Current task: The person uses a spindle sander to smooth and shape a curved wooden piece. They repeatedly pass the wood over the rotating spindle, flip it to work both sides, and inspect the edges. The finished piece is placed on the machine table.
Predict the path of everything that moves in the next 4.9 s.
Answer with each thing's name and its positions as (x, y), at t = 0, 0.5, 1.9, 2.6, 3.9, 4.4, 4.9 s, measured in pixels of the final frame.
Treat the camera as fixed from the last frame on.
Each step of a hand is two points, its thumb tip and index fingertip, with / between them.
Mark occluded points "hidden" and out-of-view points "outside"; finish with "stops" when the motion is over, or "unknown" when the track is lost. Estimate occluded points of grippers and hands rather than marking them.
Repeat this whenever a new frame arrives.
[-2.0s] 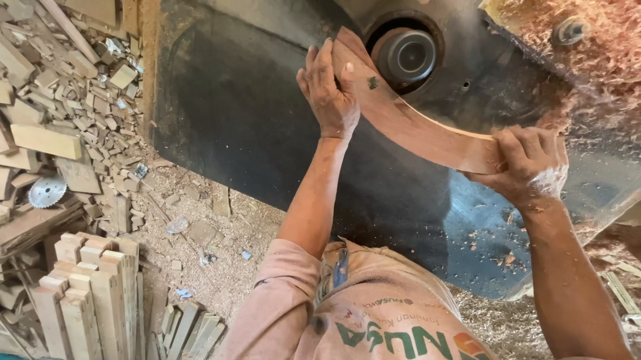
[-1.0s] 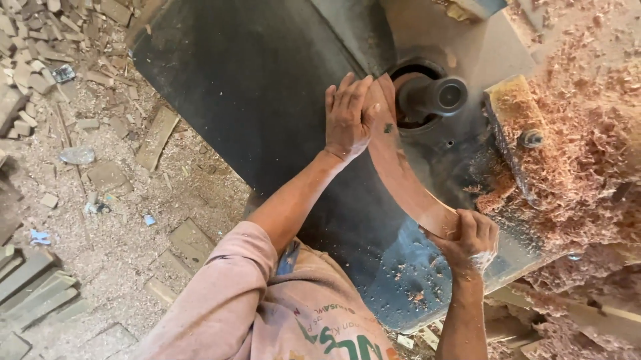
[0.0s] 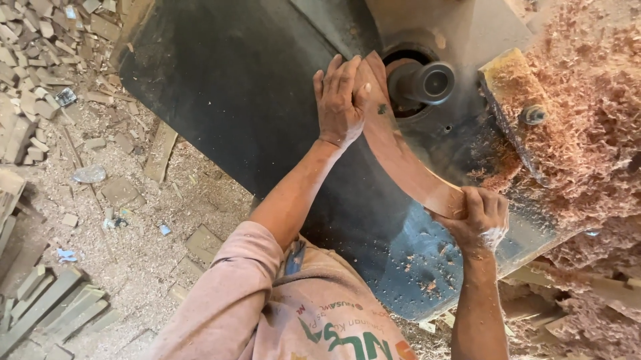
curved wooden piece: (403, 166) (402, 161) (404, 149) (409, 156) (407, 139) (404, 135) (400, 126)
left hand: (366, 85)/(358, 59) (366, 78)/(358, 53) (361, 64)/(354, 36) (369, 71)/(359, 45) (364, 51)/(353, 26) (360, 45)/(349, 19) (354, 34)/(343, 8)
right hand: (428, 210)/(465, 190) (428, 203)/(467, 183) (434, 183)/(468, 173) (434, 197)/(472, 179) (443, 173)/(472, 163) (436, 171)/(468, 159) (436, 160)/(466, 153)

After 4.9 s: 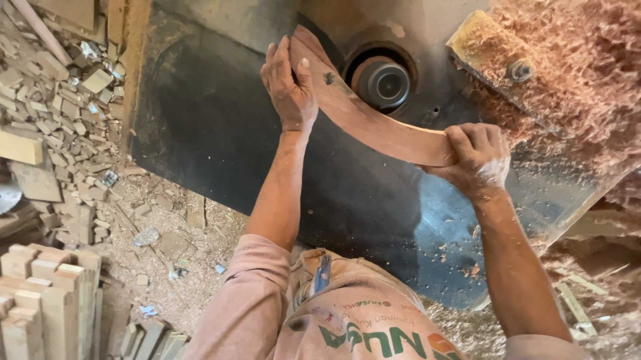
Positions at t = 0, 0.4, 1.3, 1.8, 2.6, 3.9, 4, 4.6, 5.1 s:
curved wooden piece: (376, 130) (342, 181) (417, 258) (453, 273) (452, 267) (456, 276) (454, 271) (455, 281) (462, 266)
left hand: (303, 62)/(286, 42) (285, 111)/(273, 89) (324, 271)/(317, 255) (340, 293)/(364, 287) (328, 302)/(368, 271) (352, 295)/(379, 296) (350, 291)/(379, 294) (350, 284)/(377, 285) (350, 284)/(376, 281)
right hand: (425, 150)/(451, 136) (398, 217)/(409, 189) (469, 268)/(500, 278) (426, 293)/(440, 289) (310, 300)/(312, 299) (323, 301)/(326, 301) (320, 303)/(322, 303) (452, 330)/(478, 339) (465, 290)/(509, 288)

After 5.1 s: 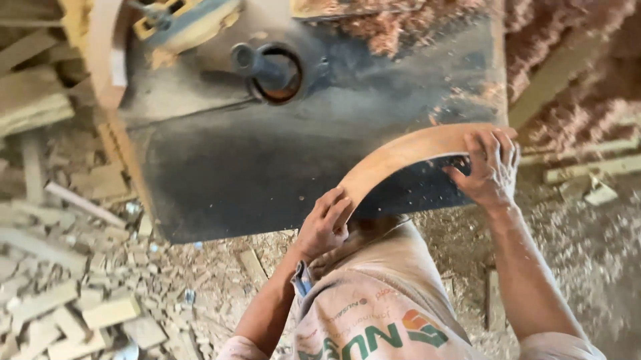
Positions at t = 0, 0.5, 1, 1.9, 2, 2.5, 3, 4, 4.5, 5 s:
curved wooden piece: (413, 146) (343, 160) (335, 148) (312, 120) (311, 118) (306, 111) (301, 108) (286, 101) (281, 101) (275, 100)
left hand: (340, 220)/(348, 199) (268, 171)/(255, 154) (263, 145)/(239, 142) (246, 112)/(222, 105) (246, 110)/(223, 103) (237, 104)/(218, 98) (234, 101)/(214, 94) (219, 95)/(201, 88) (216, 95)/(197, 88) (208, 94)/(190, 87)
right hand: (448, 169)/(466, 136) (406, 143)/(409, 119) (391, 143)/(386, 102) (374, 112)/(364, 78) (373, 109)/(362, 76) (363, 101)/(360, 70) (357, 99)/(355, 66) (335, 89)/(335, 59) (327, 90)/(328, 58) (323, 92)/(322, 56)

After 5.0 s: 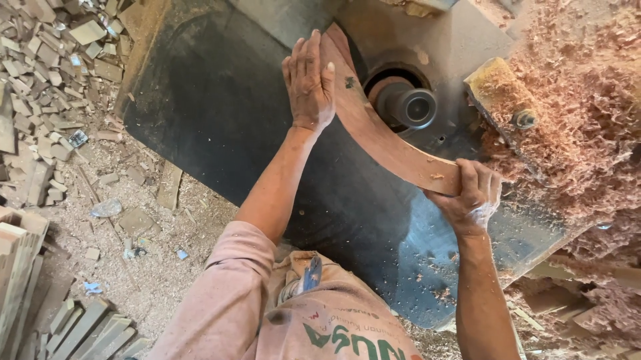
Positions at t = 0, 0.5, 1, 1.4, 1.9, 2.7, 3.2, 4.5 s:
curved wooden piece: (382, 144) (377, 138) (369, 130) (377, 181) (398, 208) (400, 197) stops
left hand: (327, 64)/(317, 36) (324, 58)/(313, 28) (315, 47)/(304, 17) (327, 110)/(312, 79) (353, 143)/(339, 114) (355, 131)/(343, 101) (357, 128)/(345, 99) (358, 126)/(345, 96)
right hand: (422, 180)/(460, 161) (421, 171)/(455, 157) (418, 167)/(447, 149) (420, 218)/(449, 194) (437, 243)/(471, 220) (436, 235)/(474, 216) stops

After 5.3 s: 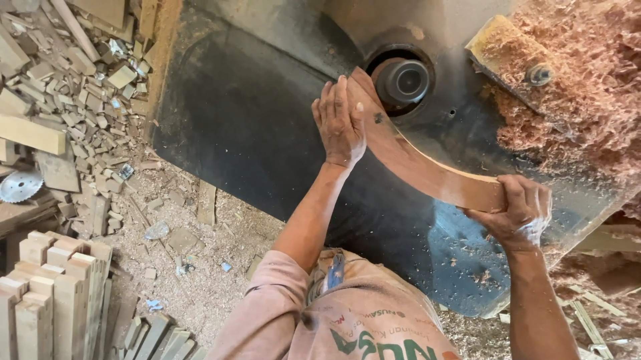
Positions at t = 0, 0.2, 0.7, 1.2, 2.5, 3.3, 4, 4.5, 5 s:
curved wooden piece: (417, 170) (419, 170) (419, 168) (419, 164) (422, 163) (418, 153) (414, 145) (411, 141) (404, 134)
left hand: (358, 104)/(342, 81) (359, 106)/(342, 81) (360, 105)/(343, 80) (358, 100)/(342, 75) (360, 99)/(342, 73) (355, 88)/(338, 63) (350, 79)/(334, 55) (345, 73)/(329, 48) (340, 66)/(323, 41)
right hand: (462, 207)/(502, 180) (463, 204)/(503, 179) (465, 206)/(504, 179) (463, 203)/(504, 174) (466, 197)/(507, 172) (464, 189)/(505, 162) (461, 183)/(502, 154) (457, 177)/(498, 149) (453, 173)/(493, 143)

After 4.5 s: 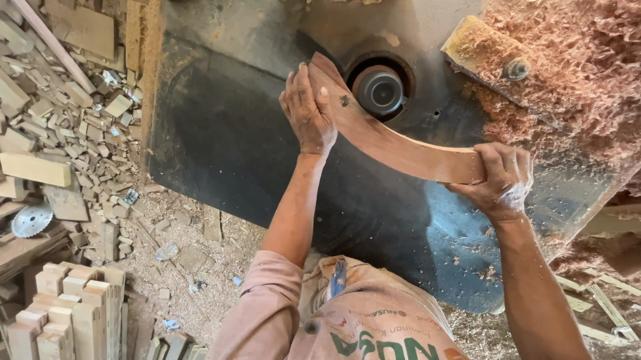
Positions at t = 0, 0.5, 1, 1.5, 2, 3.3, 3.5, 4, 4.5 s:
curved wooden piece: (393, 149) (386, 143) (379, 139) (386, 154) (410, 177) (403, 154) (399, 150) (391, 143) (386, 139)
left hand: (321, 90)/(303, 68) (315, 84)/(297, 62) (308, 80)/(289, 57) (313, 96)/(294, 73) (339, 123)/(321, 101) (334, 98)/(315, 75) (330, 93)/(310, 70) (320, 84)/(302, 62) (315, 80)/(298, 58)
right hand: (442, 180)/(479, 149) (438, 176)/(474, 144) (433, 162)/(465, 140) (437, 180)/(472, 152) (461, 204)/(494, 174) (459, 190)/(492, 154) (454, 184)/(488, 149) (445, 175)/(481, 143) (441, 169)/(477, 140)

